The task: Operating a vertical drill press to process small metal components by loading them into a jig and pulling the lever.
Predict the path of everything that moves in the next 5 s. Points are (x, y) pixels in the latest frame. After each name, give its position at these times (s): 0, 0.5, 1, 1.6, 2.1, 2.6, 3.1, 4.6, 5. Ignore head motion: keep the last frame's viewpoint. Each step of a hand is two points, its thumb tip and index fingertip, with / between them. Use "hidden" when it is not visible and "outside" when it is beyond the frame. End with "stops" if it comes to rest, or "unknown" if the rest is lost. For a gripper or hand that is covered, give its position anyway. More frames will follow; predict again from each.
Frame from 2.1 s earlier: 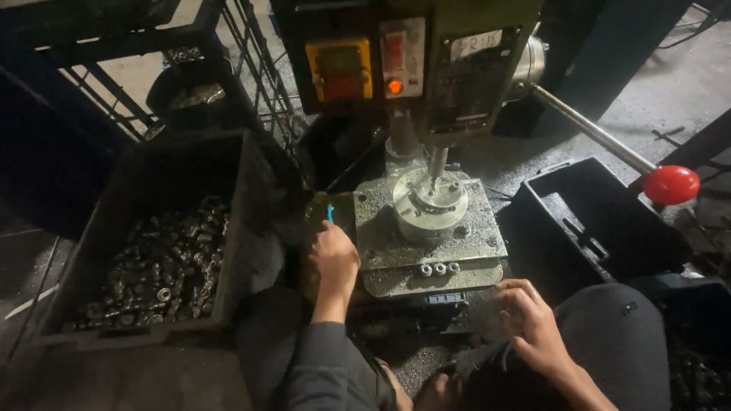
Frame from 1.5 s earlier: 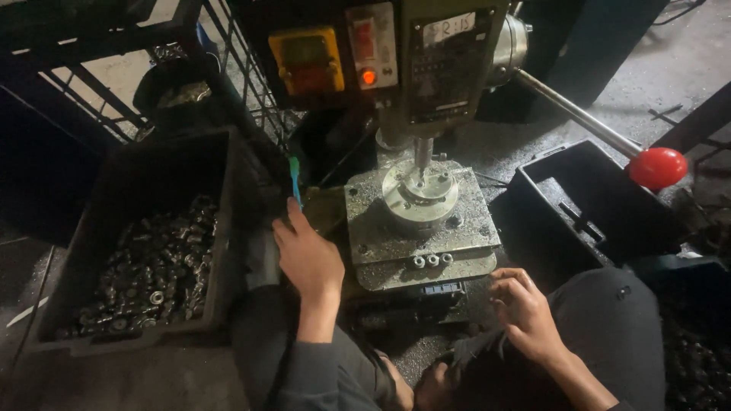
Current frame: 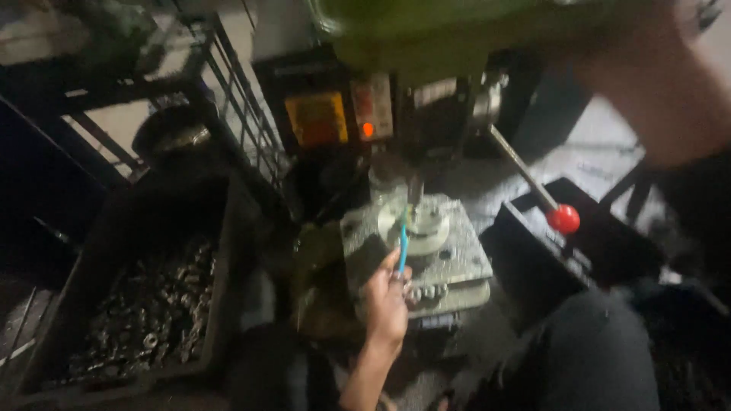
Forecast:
blue toothbrush: (403, 243) (397, 243) (309, 246) (314, 255) (311, 265) stops
drill press feed lever with red knob: (525, 174) (554, 144) (538, 164) (545, 160) stops
small metal component: hidden hidden hidden hidden hidden hidden hidden (119, 324) (291, 309)
left hand: (398, 270)/(396, 242) (392, 274)/(390, 245) (316, 281)/(290, 241) (319, 273)/(289, 258) (150, 328)/(117, 332) (158, 341)/(153, 354) (138, 356)/(130, 370) (103, 327)/(129, 321) (274, 297)/(282, 285)
right hand: (619, 44)/(616, 56) (579, 197)/(592, 171) (543, 219)/(566, 195) (479, 272)/(479, 235) (460, 289)/(446, 293) (457, 285)/(447, 301) (450, 288)/(458, 311) (453, 296)/(451, 315) (452, 290)/(440, 264)

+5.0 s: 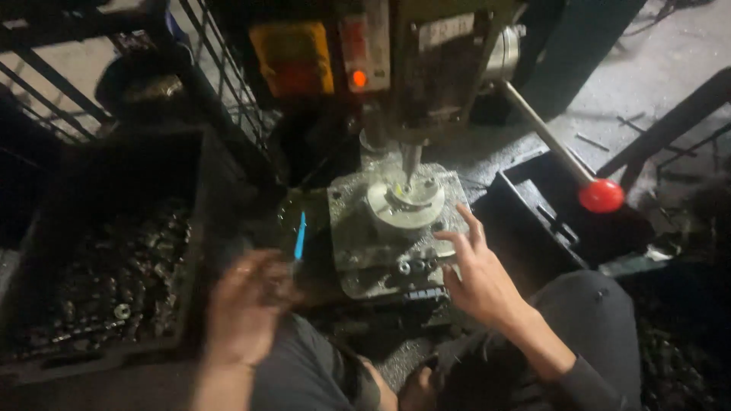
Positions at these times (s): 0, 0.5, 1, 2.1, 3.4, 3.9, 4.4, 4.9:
blue toothbrush: (300, 236) (300, 236) (300, 236) (300, 236) (300, 236) (300, 236) (300, 236) (305, 219)
small metal component: hidden (405, 191) (405, 191) (457, 295) hidden hidden hidden hidden
small metal component: (278, 283) (347, 256) hidden hidden (407, 193) (404, 193) (411, 193) (411, 193)
left hand: (259, 271)/(269, 257) (350, 265)/(372, 245) (371, 207)/(381, 164) (463, 277)/(457, 263) (410, 197)/(396, 156) (401, 192)/(400, 162) (321, 235)/(317, 217) (318, 232)/(286, 217)
right hand: (449, 269)/(438, 241) (436, 191)/(447, 152) (457, 255)/(442, 233) (459, 325)/(453, 315) (467, 241)/(484, 205) (465, 250)/(466, 217) (451, 246)/(449, 212) (468, 247)/(462, 215)

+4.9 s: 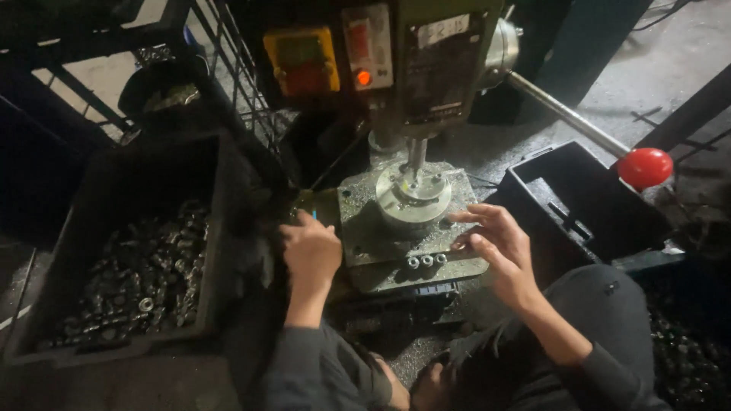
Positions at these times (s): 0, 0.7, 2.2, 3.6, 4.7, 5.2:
blue toothbrush: (314, 216) (299, 209) (375, 208) (313, 231) stops
drill press feed lever with red knob: (573, 120) (573, 120) (579, 104) (578, 118) stops
small metal component: hidden hidden hidden hidden (153, 266) (192, 266)
left hand: (326, 229)/(295, 214) (306, 255)/(293, 224) (375, 245)/(375, 211) (149, 281)/(142, 291) (152, 272)/(142, 262) (181, 260)/(177, 249)
right hand: (471, 238)/(465, 207) (480, 278)/(481, 246) (669, 186)/(657, 189) (478, 309)/(467, 303) (485, 332)/(466, 315) (476, 330)/(464, 323)

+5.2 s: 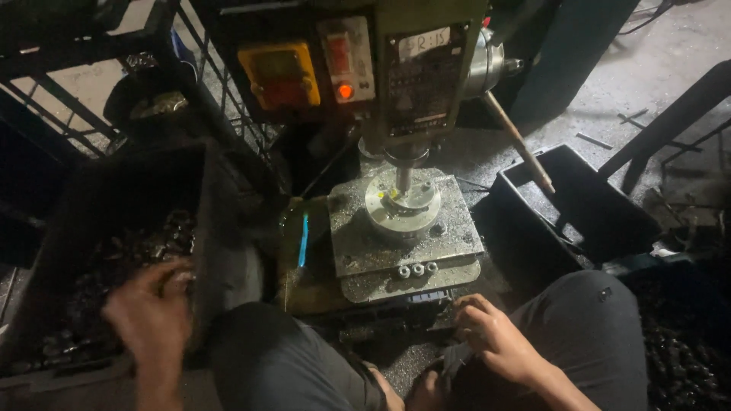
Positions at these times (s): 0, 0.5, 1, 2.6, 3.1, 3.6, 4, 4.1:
small metal component: hidden hidden hidden (406, 195) (397, 196) (395, 206) hidden hidden
small metal component: (180, 277) (145, 290) (318, 294) hidden hidden hidden hidden hidden
left hand: (169, 271)/(165, 260) (152, 291)/(146, 267) (324, 299)/(330, 272) (370, 212)/(386, 183) (408, 203)/(399, 188) (400, 205)/(399, 202) outside/(730, 295) (648, 345)/(677, 307)
right hand: (469, 337)/(457, 330) (470, 325)/(457, 307) (444, 273)/(444, 245) (441, 271)/(450, 237) (427, 265)/(448, 235) (465, 282)/(465, 264) unknown

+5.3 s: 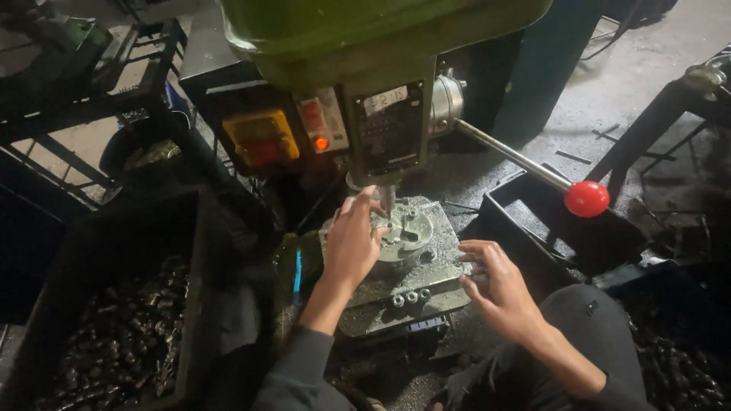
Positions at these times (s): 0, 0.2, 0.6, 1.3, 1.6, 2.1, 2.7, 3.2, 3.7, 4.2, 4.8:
blue toothbrush: (297, 273) (297, 273) (297, 270) (297, 267) (298, 268) (296, 269) (298, 263) (294, 262) (292, 262) (321, 259) (381, 256)
drill press feed lever with red knob: (520, 160) (520, 160) (520, 160) (520, 160) (520, 160) (520, 160) (520, 160) (520, 160) (520, 160) (520, 160) (495, 184)
left hand: (387, 230)/(375, 189) (390, 227)/(379, 188) (329, 271)/(311, 245) (305, 286)/(272, 277) (300, 288)/(266, 281) (295, 286)/(266, 281) (296, 282)/(281, 274) (293, 290)/(290, 272) (293, 294)/(284, 275) (323, 306)/(317, 270) (376, 287)/(379, 261)
right hand: (461, 277)/(458, 251) (450, 273)/(447, 244) (433, 270)/(428, 237) (444, 273)/(430, 226) (414, 241)/(427, 220) (401, 239)/(426, 211) (459, 244)/(456, 234) (470, 302)/(477, 286) (477, 308)/(483, 280) (583, 96)/(605, 61) (636, 86)/(627, 59)

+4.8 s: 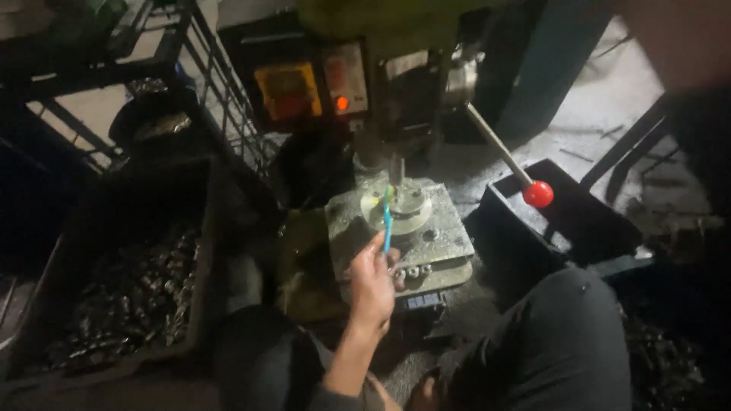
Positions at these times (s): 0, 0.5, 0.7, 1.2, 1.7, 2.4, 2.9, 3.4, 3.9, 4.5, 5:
blue toothbrush: (387, 224) (385, 225) (354, 214) (296, 227) (301, 238) (299, 245) stops
drill press feed lever with red knob: (503, 151) (523, 123) (520, 116) (505, 131) (471, 121) stops
small metal component: hidden hidden hidden hidden hidden hidden hidden hidden (170, 270) (144, 294) hidden
left hand: (381, 253)/(385, 230) (385, 259)/(381, 223) (359, 257)/(352, 218) (301, 263)/(279, 229) (314, 253)/(279, 245) (120, 340)/(110, 342) (152, 341)/(139, 347) (137, 332)/(123, 337) (155, 291)/(175, 264) (140, 291)/(148, 274) (158, 321)/(172, 316)
right hand: (641, 64)/(634, 37) (571, 212)/(594, 152) (572, 213)/(595, 154) (581, 225)/(600, 157) (458, 305)/(455, 289) (456, 309)/(448, 299) (456, 311)/(449, 301) (457, 313)/(449, 303) stops

